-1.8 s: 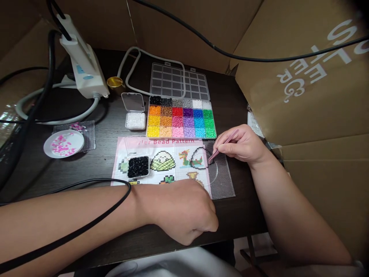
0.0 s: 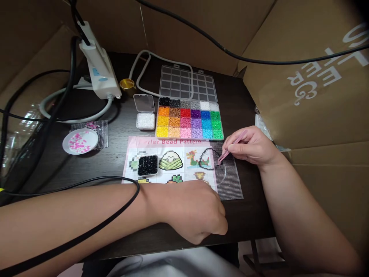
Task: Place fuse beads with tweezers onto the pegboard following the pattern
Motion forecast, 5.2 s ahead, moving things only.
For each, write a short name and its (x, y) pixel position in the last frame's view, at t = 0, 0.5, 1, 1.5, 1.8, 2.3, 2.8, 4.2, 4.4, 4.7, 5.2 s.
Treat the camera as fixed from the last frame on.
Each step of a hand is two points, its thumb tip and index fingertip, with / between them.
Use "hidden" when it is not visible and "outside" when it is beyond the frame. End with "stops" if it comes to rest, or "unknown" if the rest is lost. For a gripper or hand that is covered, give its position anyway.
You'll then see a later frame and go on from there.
pink tweezers: (233, 145) (241, 137) (271, 148) (255, 148) (252, 152) (251, 151) (252, 151) (250, 155) stops
left hand: (208, 229)/(202, 232) (208, 220)/(203, 229) (206, 220)/(201, 228) (209, 227)/(204, 232) (209, 228)/(203, 232) (210, 228)/(203, 231) (208, 221)/(202, 227) (208, 224)/(203, 228) stops
right hand: (226, 148)/(224, 152) (241, 135)/(237, 136) (267, 147)/(260, 140) (251, 146)/(246, 148) (243, 151)/(240, 149) (243, 151)/(242, 149) (242, 148)/(237, 151) (240, 154)/(235, 155) stops

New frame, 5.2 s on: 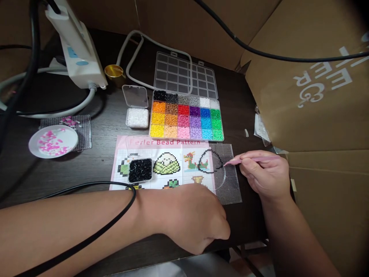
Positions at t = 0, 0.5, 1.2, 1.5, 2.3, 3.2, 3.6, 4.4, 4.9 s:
pink tweezers: (251, 159) (251, 160) (252, 159) (251, 159) (251, 160) (249, 165) (249, 165) (245, 166) (245, 166)
right hand: (240, 159)/(236, 160) (241, 159)/(235, 160) (242, 157)/(235, 159) (241, 157)/(234, 160) (240, 159)/(234, 160) (238, 165)/(237, 166) (237, 164)/(236, 167) (232, 167)/(230, 168) (233, 167)/(230, 168)

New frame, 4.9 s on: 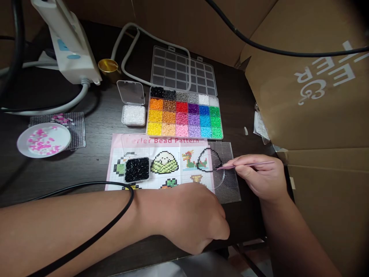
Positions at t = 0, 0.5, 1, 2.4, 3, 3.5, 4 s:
pink tweezers: (245, 165) (245, 165) (244, 164) (246, 165) (243, 164) (244, 165) (252, 159)
right hand: (233, 165)/(230, 167) (231, 164)/(229, 166) (231, 164)/(229, 166) (231, 165)/(230, 166) (231, 164)/(228, 166) (232, 165)/(231, 166) (241, 159)/(240, 156)

